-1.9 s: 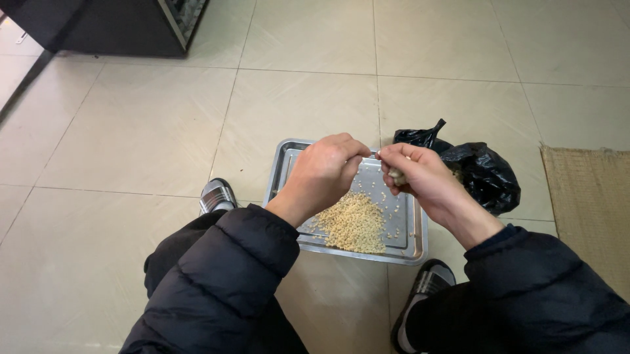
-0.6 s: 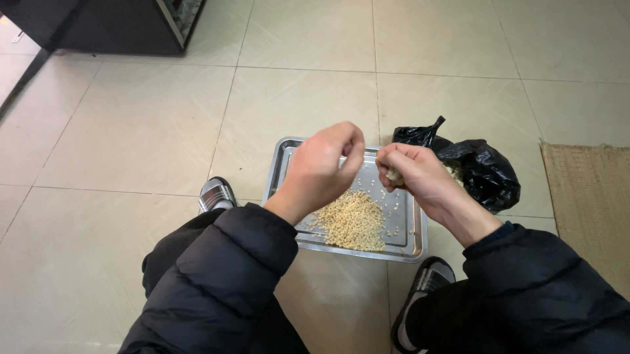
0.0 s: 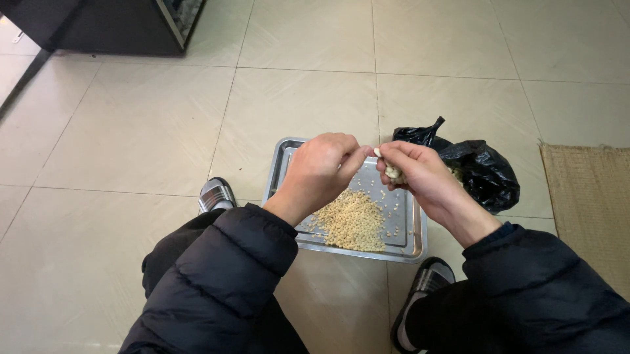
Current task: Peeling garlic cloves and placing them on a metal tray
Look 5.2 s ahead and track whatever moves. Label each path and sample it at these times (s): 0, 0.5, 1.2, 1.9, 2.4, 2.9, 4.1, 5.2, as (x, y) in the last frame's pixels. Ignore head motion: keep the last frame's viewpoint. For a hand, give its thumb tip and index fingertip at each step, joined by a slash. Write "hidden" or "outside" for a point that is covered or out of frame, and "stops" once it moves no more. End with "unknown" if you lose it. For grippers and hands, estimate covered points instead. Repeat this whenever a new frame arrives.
left hand: (363, 151)/(352, 161) (364, 162)/(367, 159) (361, 150)/(357, 153) (349, 161)/(349, 155) (353, 155)/(361, 147) (349, 160)/(361, 153) (356, 136)/(344, 149) (361, 161)/(360, 160)
right hand: (382, 148)/(373, 155) (373, 162)/(369, 151) (374, 158)/(370, 164) (378, 157)/(371, 150) (379, 156)/(370, 151) (379, 152)/(370, 154) (377, 149)/(369, 162) (368, 161)/(364, 168)

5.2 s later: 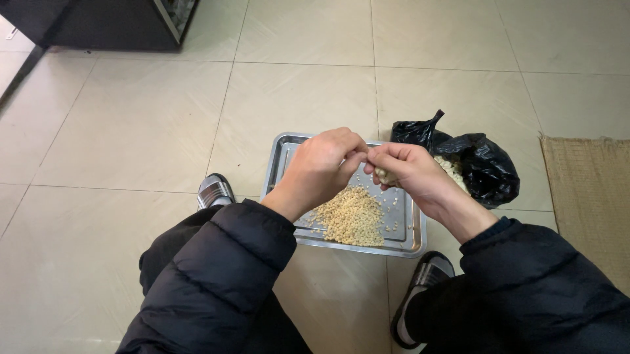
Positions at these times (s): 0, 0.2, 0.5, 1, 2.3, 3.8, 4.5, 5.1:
handful of small pale garlic cloves: (385, 176) (385, 174) (393, 170) (390, 171) (387, 173) (375, 170) (378, 167) (378, 165)
left hand: (361, 156)/(361, 155) (366, 154)/(358, 156) (351, 129)/(341, 141) (361, 135)/(344, 150) (362, 150)/(343, 161) (360, 146)/(361, 142) (358, 140)/(360, 138) (345, 128)/(344, 128)
right hand: (369, 156)/(364, 163) (373, 155)/(367, 159) (380, 144)/(371, 154) (378, 152)/(371, 152) (374, 143)/(377, 167) (367, 147)/(356, 131) (365, 139)/(356, 145) (368, 139)/(361, 150)

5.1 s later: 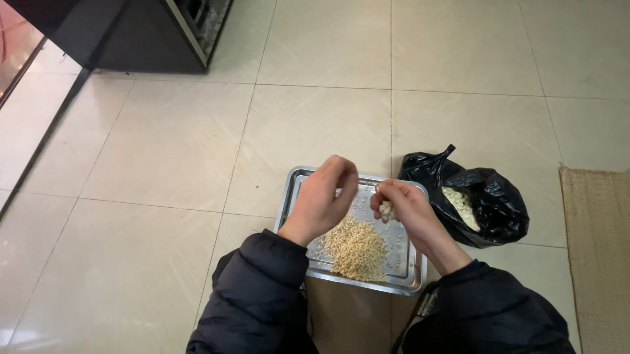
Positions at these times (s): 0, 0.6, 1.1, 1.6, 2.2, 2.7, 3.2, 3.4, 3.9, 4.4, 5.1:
left hand: (355, 180)/(354, 178) (364, 183)/(349, 195) (360, 189)/(363, 187) (364, 198)/(363, 192) (359, 186)/(355, 185) (355, 184)/(347, 191) (348, 193)/(350, 192) (355, 198)/(357, 191) (357, 198)/(352, 197) (353, 186)/(338, 196) (347, 191)/(346, 190)
right hand: (378, 184)/(371, 194) (376, 183)/(371, 189) (377, 179)/(373, 192) (370, 187)/(367, 195) (369, 190)/(366, 197) (382, 177)/(380, 189) (370, 184)/(367, 191) (364, 189)/(361, 194) (362, 192)/(359, 197) (376, 177)/(377, 199) (373, 181)/(369, 193)

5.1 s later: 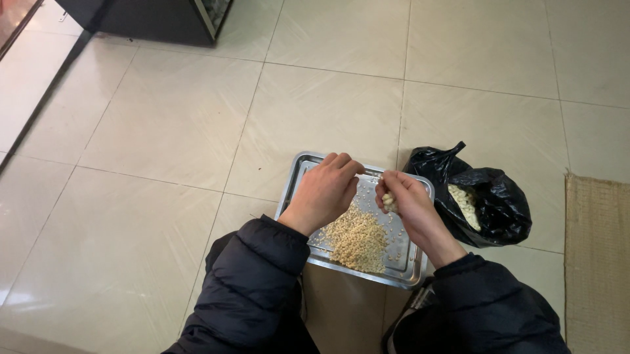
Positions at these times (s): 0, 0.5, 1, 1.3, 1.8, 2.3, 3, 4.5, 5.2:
handful of small pale garlic cloves: (389, 202) (383, 205) (381, 206) (383, 205) (378, 206) (394, 204) hidden (286, 173) (248, 171)
left hand: (357, 181)/(356, 179) (365, 187)/(365, 182) (363, 186)/(366, 183) (363, 186)/(363, 185) (362, 182)/(354, 181) (357, 176)/(350, 183) (343, 178)/(345, 179) (253, 169)/(252, 156) (200, 167)/(203, 166)
right hand: (384, 172)/(379, 184) (372, 179)/(368, 186) (369, 181)/(366, 186) (372, 179)/(365, 186) (369, 182)/(368, 191) (385, 175)/(384, 177) (363, 176)/(363, 176) (259, 153)/(264, 164) (215, 142)/(227, 163)

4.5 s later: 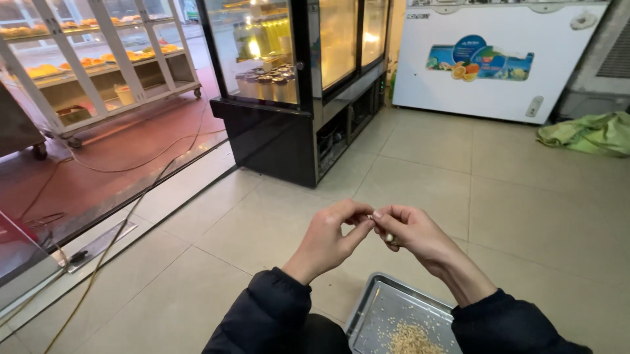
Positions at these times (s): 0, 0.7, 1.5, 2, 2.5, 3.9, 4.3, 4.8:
handful of small pale garlic cloves: (389, 237) (368, 223) (470, 256) (515, 276) (533, 279) (500, 300) (491, 294) (493, 294)
left hand: (371, 223)/(373, 213) (351, 204)/(350, 206) (437, 233)/(435, 240) (458, 239)/(453, 243) (448, 249)/(443, 249) (475, 274)/(477, 269) (473, 264)/(476, 257) (477, 269)/(472, 267)
right hand: (373, 216)/(373, 225) (353, 197)/(356, 212) (452, 221)/(449, 232) (498, 247)/(489, 237) (530, 234)/(519, 247) (488, 264)/(478, 268) (479, 261)/(468, 266) (480, 263)/(476, 269)

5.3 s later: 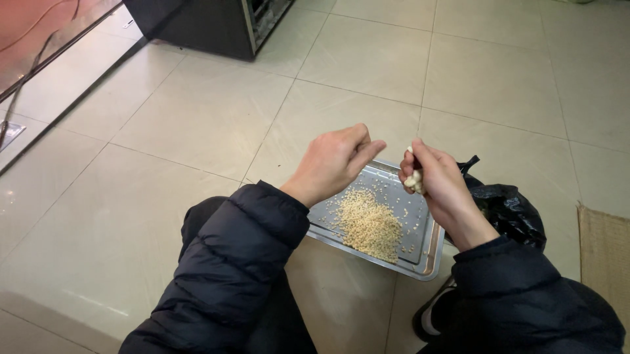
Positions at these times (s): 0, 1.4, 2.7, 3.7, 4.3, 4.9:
handful of small pale garlic cloves: (414, 182) (445, 207) (427, 205) (434, 201) (436, 200) (430, 205)
left hand: (380, 144)/(362, 153) (401, 171)/(398, 173) (415, 174)/(415, 175) (412, 164)/(403, 170) (417, 167)/(395, 177) (416, 180)/(422, 169)
right hand: (414, 141)/(405, 160) (444, 167)/(433, 181) (419, 171)/(411, 182) (432, 167)/(427, 174) (441, 160)/(429, 177) (421, 170)/(415, 179)

